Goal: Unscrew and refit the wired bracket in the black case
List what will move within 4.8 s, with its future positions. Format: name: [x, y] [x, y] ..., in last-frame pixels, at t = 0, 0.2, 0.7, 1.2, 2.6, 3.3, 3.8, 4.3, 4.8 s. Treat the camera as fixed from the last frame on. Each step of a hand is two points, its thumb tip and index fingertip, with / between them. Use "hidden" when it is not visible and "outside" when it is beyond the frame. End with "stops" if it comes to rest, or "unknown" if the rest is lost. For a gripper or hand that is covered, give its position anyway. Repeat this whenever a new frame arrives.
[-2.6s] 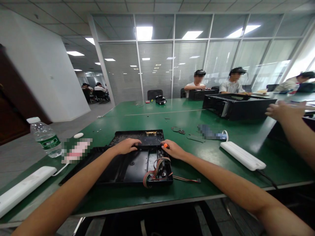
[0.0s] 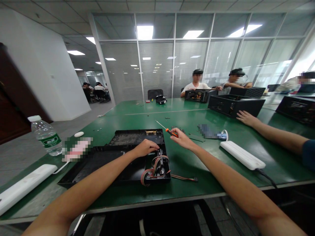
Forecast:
orange and black screwdriver: [167, 130] [167, 137] [169, 140] [168, 141] [159, 140] [171, 126] [176, 145] [174, 202] [164, 169]
black case panel with coloured wires: [120, 165] [120, 165] [120, 165] [120, 165] [120, 165] [120, 165] [120, 165] [124, 172] [122, 157]
black case panel with gold strip: [137, 138] [137, 138] [137, 138] [137, 138] [137, 138] [137, 138] [137, 138] [136, 139] [135, 129]
left hand: [158, 150]/[160, 150] [158, 150]/[159, 151] [157, 152]/[158, 151] [156, 152]/[157, 151] [155, 152]/[157, 152] [144, 151]/[144, 151] [137, 141]/[139, 139] [142, 148]/[142, 147] [136, 141]/[133, 141]
right hand: [171, 138]/[170, 134] [174, 134]/[173, 133] [176, 130]/[177, 134] [174, 131]/[175, 135] [156, 131]/[164, 132] [180, 126]/[179, 130] [167, 150]/[169, 150] [169, 197]/[172, 191] [163, 167]/[164, 164]

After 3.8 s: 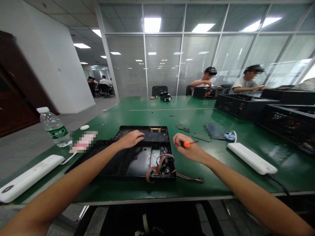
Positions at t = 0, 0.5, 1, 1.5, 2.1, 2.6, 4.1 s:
orange and black screwdriver: [187, 144] [183, 203] [171, 168] [181, 145] [172, 145] [173, 145] [179, 131]
black case panel with coloured wires: [125, 161] [130, 168] [128, 153] [134, 133] stops
black case panel with gold strip: [143, 134] [142, 135] [142, 125] [132, 156] [133, 162] stops
left hand: [143, 137]/[145, 135] [148, 144]/[148, 144] [143, 138]/[141, 137] [138, 175]/[133, 177] [155, 160]/[154, 149] [166, 154]/[170, 146] [170, 150]/[171, 152]
right hand: [177, 149]/[179, 148] [178, 197]/[180, 191] [171, 166]/[171, 163] [180, 144]/[175, 137] [170, 147]/[166, 140] [172, 146]/[168, 141] [182, 137]/[182, 132]

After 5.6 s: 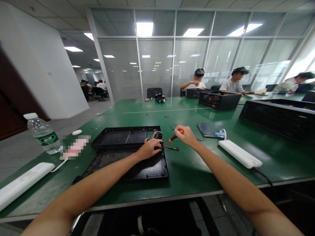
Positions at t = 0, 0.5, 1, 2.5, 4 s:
orange and black screwdriver: [170, 140] [164, 135] [163, 130] [157, 133] [177, 127]
right hand: [175, 131]/[176, 135] [162, 128]/[166, 129] [162, 125]/[165, 125] [152, 122]/[159, 125] [186, 115]/[185, 120]

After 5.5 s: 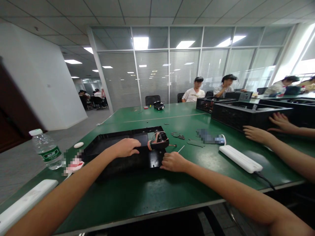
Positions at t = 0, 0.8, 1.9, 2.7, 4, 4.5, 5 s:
orange and black screwdriver: [178, 152] hidden hidden hidden hidden [176, 146] [178, 139]
black case panel with coloured wires: [125, 142] [126, 184] [130, 175] [127, 175] [125, 176] stops
black case panel with gold strip: [130, 164] [138, 147] stops
left hand: [139, 153]/[138, 151] [136, 210]/[135, 210] [142, 197]/[139, 191] [145, 158]/[147, 156] [155, 153]/[156, 154] [162, 155]/[163, 157] [160, 156]/[161, 158]
right hand: [162, 168]/[164, 166] [175, 151]/[167, 147] [176, 157]/[172, 152] [167, 149]/[167, 147] [169, 154]/[169, 150] [174, 142]/[176, 137] [183, 134]/[185, 130]

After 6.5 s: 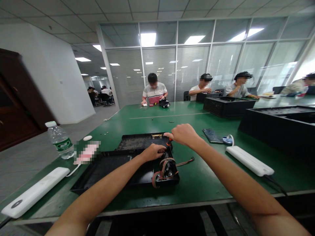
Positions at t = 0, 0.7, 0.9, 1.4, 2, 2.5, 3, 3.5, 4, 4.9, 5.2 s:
orange and black screwdriver: [168, 143] [168, 142] [168, 142] [169, 142] [170, 142] [182, 135] [181, 137] [182, 136] [185, 120] [180, 188] [170, 154]
black case panel with coloured wires: [128, 169] [128, 169] [128, 169] [128, 169] [128, 169] [128, 169] [128, 169] [128, 169] [128, 169] [136, 168] [138, 157]
left hand: [163, 155]/[167, 151] [163, 154]/[167, 150] [163, 155]/[167, 150] [164, 155]/[167, 151] [163, 154]/[167, 151] [165, 153]/[169, 154] [164, 154]/[168, 155] [151, 150]/[154, 152] [147, 148]/[146, 147] [148, 145]/[147, 144] [144, 157]/[143, 156]
right hand: [166, 135]/[174, 136] [166, 136]/[171, 136] [167, 137]/[168, 135] [169, 136]/[171, 136] [170, 136]/[173, 137] [192, 131]/[190, 135] [190, 131]/[189, 135] [191, 130]/[190, 135] [188, 129]/[185, 130] [179, 180]/[182, 180] [174, 152]/[171, 150]

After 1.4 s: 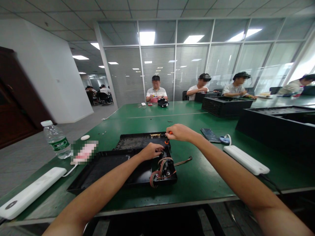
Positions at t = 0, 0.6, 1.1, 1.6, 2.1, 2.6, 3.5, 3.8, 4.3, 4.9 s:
orange and black screwdriver: [167, 141] [168, 141] [180, 135] [179, 137] [180, 135] [183, 119] [177, 187] [168, 154] [183, 141] [175, 147]
black case panel with coloured wires: [125, 169] [125, 169] [125, 169] [125, 169] [125, 169] [125, 169] [133, 168] [135, 157] [138, 140] [138, 140]
black case panel with gold strip: [141, 142] [141, 142] [141, 142] [141, 142] [141, 142] [145, 140] [142, 138] [136, 141] [134, 167] [134, 166]
left hand: [161, 154]/[165, 150] [161, 153]/[165, 150] [163, 153]/[167, 154] [162, 153]/[166, 155] [149, 149]/[151, 152] [145, 147]/[144, 147] [146, 145]/[145, 143] [142, 157]/[141, 156] [137, 184]/[136, 180] [164, 155]/[164, 156]
right hand: [166, 136]/[169, 136] [168, 136]/[171, 136] [189, 130]/[188, 134] [188, 130]/[187, 135] [189, 130]/[187, 134] [186, 129]/[183, 129] [176, 179]/[179, 179] [172, 152]/[169, 150] [181, 143]/[182, 145] [173, 149]/[172, 149]

